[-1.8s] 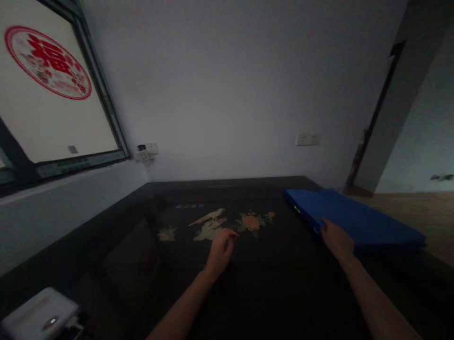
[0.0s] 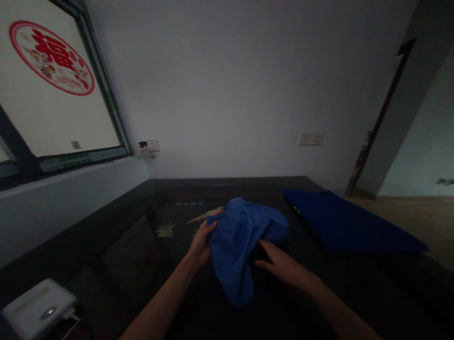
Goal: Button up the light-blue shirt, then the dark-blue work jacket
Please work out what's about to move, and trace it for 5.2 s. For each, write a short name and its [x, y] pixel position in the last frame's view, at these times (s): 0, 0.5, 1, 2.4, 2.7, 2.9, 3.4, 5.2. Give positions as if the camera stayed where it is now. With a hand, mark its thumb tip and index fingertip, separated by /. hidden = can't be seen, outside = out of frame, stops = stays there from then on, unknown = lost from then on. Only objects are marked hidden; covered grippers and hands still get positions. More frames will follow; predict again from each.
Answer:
light-blue shirt with a neon stripe: [245, 239] [250, 243] [255, 256] [252, 264] [248, 265] [247, 266] [246, 270] [231, 258]
left hand: [219, 222]/[221, 213] [258, 315]/[283, 319] [241, 245]/[242, 233] [146, 243]/[149, 239] [160, 260]/[161, 254] [200, 229]/[204, 226] [237, 236]/[240, 225] [253, 331]/[261, 291]
right hand: [258, 265]/[252, 239] [271, 230]/[267, 233] [256, 249]/[254, 244] [379, 292]/[367, 275] [360, 280]/[350, 264] [319, 236]/[310, 228] [257, 241]/[256, 230] [260, 223]/[257, 211]

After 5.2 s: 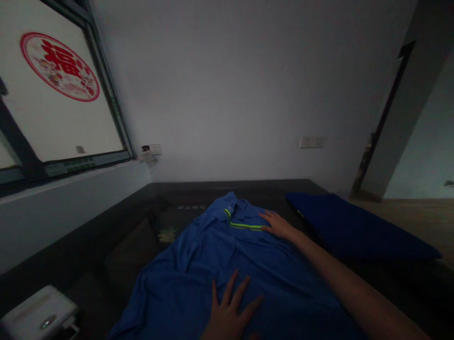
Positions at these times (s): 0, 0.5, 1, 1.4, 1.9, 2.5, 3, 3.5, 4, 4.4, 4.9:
light-blue shirt with a neon stripe: [234, 264] [236, 255] [250, 260] [252, 260] [251, 265] [254, 266] [245, 271] [239, 274] [244, 275] [242, 278] [242, 279]
left hand: outside/[267, 300] [191, 285]/[207, 251] [196, 235]/[200, 228] [212, 220]/[211, 215] [218, 238]/[222, 227] [211, 243]/[215, 228] [191, 251]/[198, 240] [182, 252]/[190, 241] [261, 244]/[265, 242] [262, 246]/[264, 250] [263, 244]/[263, 248]
right hand: [264, 228]/[260, 215] [279, 230]/[276, 223] unknown

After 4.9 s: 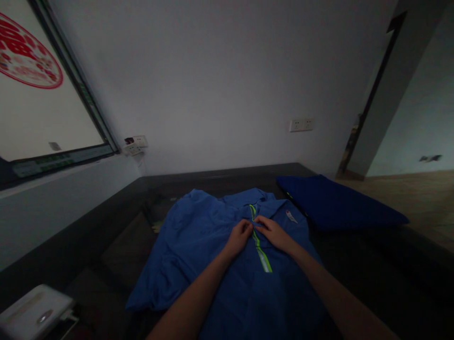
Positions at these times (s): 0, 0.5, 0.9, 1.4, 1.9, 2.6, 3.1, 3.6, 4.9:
left hand: [253, 226]/[254, 229] [254, 226]/[251, 230] [253, 225]/[252, 229] [251, 227]/[251, 230] [253, 226]/[253, 229] [253, 226]/[255, 225] [251, 233]/[257, 229] [252, 237]/[260, 235] [234, 231]/[237, 233]
right hand: [256, 226]/[253, 228] [254, 225]/[254, 228] [257, 222]/[256, 225] [258, 225]/[256, 224] [258, 226]/[254, 225] [258, 226]/[255, 224] [263, 218]/[264, 228] [260, 230]/[260, 227] [244, 230]/[240, 225]

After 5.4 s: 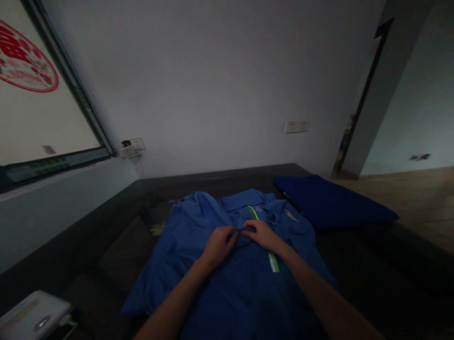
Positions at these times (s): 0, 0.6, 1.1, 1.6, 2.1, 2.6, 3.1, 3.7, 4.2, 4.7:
left hand: [236, 234]/[237, 237] [234, 233]/[238, 231] [236, 234]/[238, 234] [237, 233]/[239, 235] [238, 235]/[239, 236] [235, 233]/[236, 234] [235, 234]/[238, 232] [236, 233]/[238, 229] [234, 231]/[236, 231] [216, 223]/[219, 224]
right hand: [241, 233]/[241, 233] [241, 228]/[242, 230] [241, 229]/[240, 230] [241, 231]/[241, 232] [245, 234]/[241, 234] [243, 234]/[241, 233] [244, 229]/[241, 228] [241, 231]/[237, 232] [241, 230]/[236, 227] [250, 224]/[246, 223]

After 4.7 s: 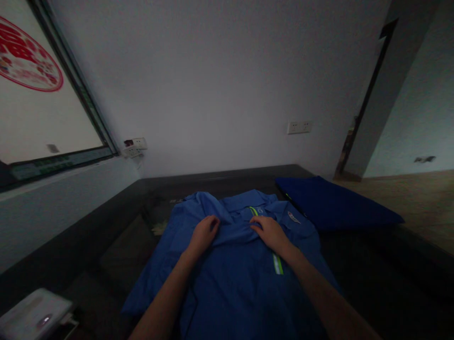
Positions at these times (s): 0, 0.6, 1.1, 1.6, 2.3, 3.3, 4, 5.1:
left hand: [218, 224]/[221, 225] [232, 232]/[232, 233] [244, 240]/[248, 239] [234, 227]/[235, 222] [236, 232]/[238, 231] [239, 233]/[239, 236] [236, 230]/[237, 232] [234, 230]/[235, 227]
right hand: [252, 226]/[248, 224] [269, 222]/[265, 221] [251, 233]/[244, 232] [241, 232]/[243, 230] [242, 232]/[241, 231] [244, 232]/[240, 231] [241, 232]/[241, 232] [242, 229]/[237, 228]

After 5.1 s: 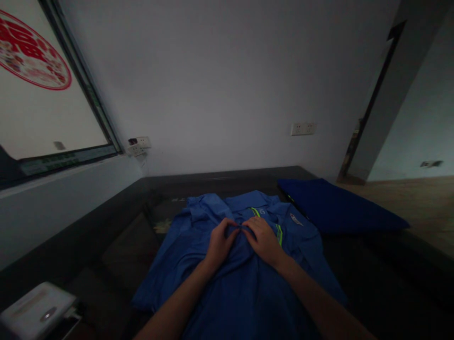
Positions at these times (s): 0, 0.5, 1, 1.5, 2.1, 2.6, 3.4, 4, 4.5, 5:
left hand: [236, 230]/[237, 228] [230, 223]/[233, 221] [226, 229]/[228, 231] [233, 231]/[231, 237] [235, 232]/[240, 231] [233, 229]/[240, 232] [238, 232]/[237, 230] [239, 233]/[238, 230] [239, 232]/[239, 234] [237, 230]/[237, 233]
right hand: [243, 230]/[239, 228] [243, 226]/[245, 229] [257, 213]/[259, 224] [268, 209]/[269, 217] [246, 235]/[247, 227] [243, 235]/[244, 229] [245, 232]/[243, 230] stops

